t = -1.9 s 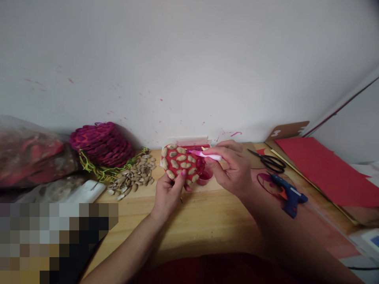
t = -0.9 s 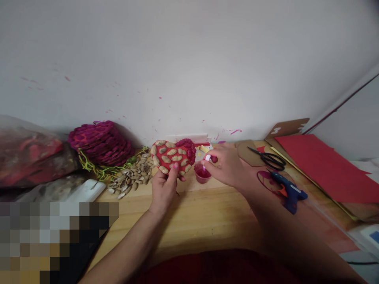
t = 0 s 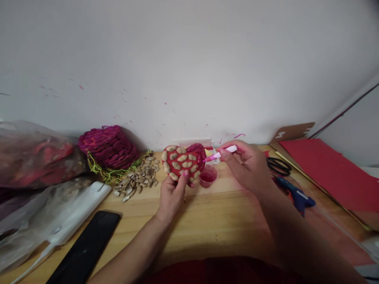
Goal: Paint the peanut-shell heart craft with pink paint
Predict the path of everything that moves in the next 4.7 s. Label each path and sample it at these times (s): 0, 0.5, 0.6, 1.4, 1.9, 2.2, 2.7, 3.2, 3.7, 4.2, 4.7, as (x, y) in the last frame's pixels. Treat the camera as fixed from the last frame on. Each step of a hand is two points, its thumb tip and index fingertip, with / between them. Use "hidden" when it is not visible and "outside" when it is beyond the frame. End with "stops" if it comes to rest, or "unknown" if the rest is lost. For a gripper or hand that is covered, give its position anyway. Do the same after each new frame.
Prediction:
white and pink paintbrush: (220, 153) (212, 161) (211, 161) (210, 165) (211, 164) (209, 166) (208, 166) (207, 167) (211, 164) (213, 161) (217, 158)
right hand: (221, 151)/(219, 154) (214, 161)/(209, 161) (213, 162)/(208, 162) (211, 165)/(204, 164) (212, 165)/(204, 164) (210, 166)/(203, 166) (210, 166)/(205, 166) (208, 168)/(204, 167) (211, 166)/(207, 165) (215, 161)/(210, 162) (219, 158)/(215, 158)

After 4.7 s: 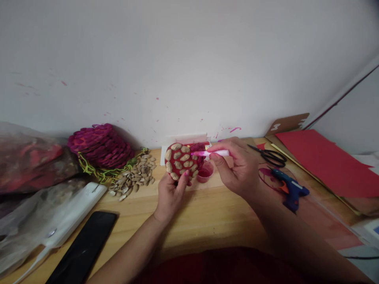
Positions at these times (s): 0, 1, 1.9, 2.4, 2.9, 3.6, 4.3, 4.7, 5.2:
white and pink paintbrush: (211, 153) (213, 150) (217, 149) (214, 148) (215, 149) (216, 152) (217, 148) stops
right hand: (213, 153)/(209, 153) (218, 147)/(214, 148) (218, 146)/(215, 147) (219, 146)/(215, 146) (218, 147)/(214, 149) (217, 151)/(214, 152) (221, 143)/(217, 146) stops

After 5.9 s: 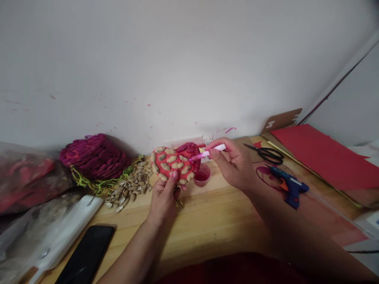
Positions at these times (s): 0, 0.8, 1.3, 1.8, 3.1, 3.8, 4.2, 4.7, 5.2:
white and pink paintbrush: (208, 153) (208, 152) (204, 155) (196, 167) (193, 169) (192, 167) (192, 166) (195, 165) (197, 162)
right hand: (210, 149)/(207, 151) (210, 150)/(207, 151) (207, 155)/(203, 155) (198, 167)/(193, 168) (195, 171)/(187, 170) (195, 169)/(190, 170) (196, 168)/(190, 168) (197, 166)/(192, 166) (199, 164)/(194, 164)

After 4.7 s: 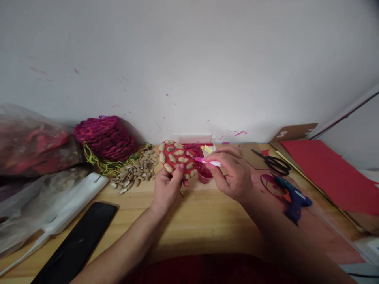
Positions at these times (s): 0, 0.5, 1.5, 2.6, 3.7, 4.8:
white and pink paintbrush: (207, 161) (209, 158) (216, 154) (214, 155) (217, 153) (215, 156)
right hand: (208, 162)/(205, 161) (211, 160)/(206, 159) (218, 153)/(215, 153) (218, 153)/(215, 154) (219, 151)/(216, 153) (218, 156)/(213, 158)

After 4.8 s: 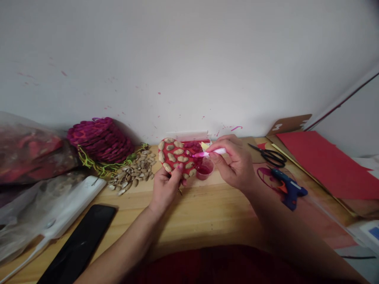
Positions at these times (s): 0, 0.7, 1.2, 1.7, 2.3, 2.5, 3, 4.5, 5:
white and pink paintbrush: (209, 153) (207, 155) (209, 153) (206, 154) (211, 151) (209, 153) (212, 149) (219, 146) (206, 159)
right hand: (212, 152)/(207, 154) (209, 156)/(204, 156) (211, 154)/(206, 154) (210, 153)/(207, 155) (215, 149)/(211, 151) (213, 151)/(209, 152) (215, 149)/(210, 151) (220, 143)/(218, 146) (200, 161)/(207, 164)

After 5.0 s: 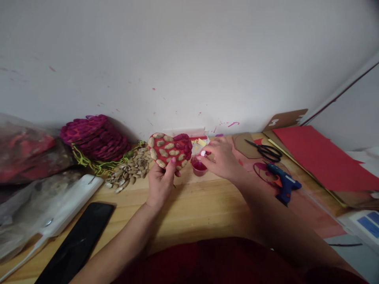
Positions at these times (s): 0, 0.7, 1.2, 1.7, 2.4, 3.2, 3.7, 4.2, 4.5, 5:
peanut-shell heart craft: (171, 151) (180, 153) (180, 153) (179, 152) (179, 152) (177, 153) (177, 153) (176, 151) (169, 149) (170, 151)
white and pink paintbrush: (203, 155) (210, 143) (211, 143) (210, 143) (210, 143) (205, 148) (204, 149) (208, 148) (209, 149) (208, 156)
left hand: (176, 157)/(175, 165) (185, 162)/(183, 174) (186, 163)/(184, 176) (184, 162)/(183, 174) (184, 161)/(183, 175) (184, 160)/(181, 173) (185, 160)/(181, 172) (182, 158)/(180, 169) (176, 154)/(176, 162) (176, 154)/(176, 158)
right hand: (197, 157)/(204, 160) (214, 141)/(211, 140) (214, 140)/(211, 141) (214, 140)/(211, 141) (214, 140)/(211, 142) (208, 147)/(204, 147) (207, 147)/(203, 148) (209, 146)/(206, 147) (206, 148)/(206, 150) (205, 156)/(208, 149)

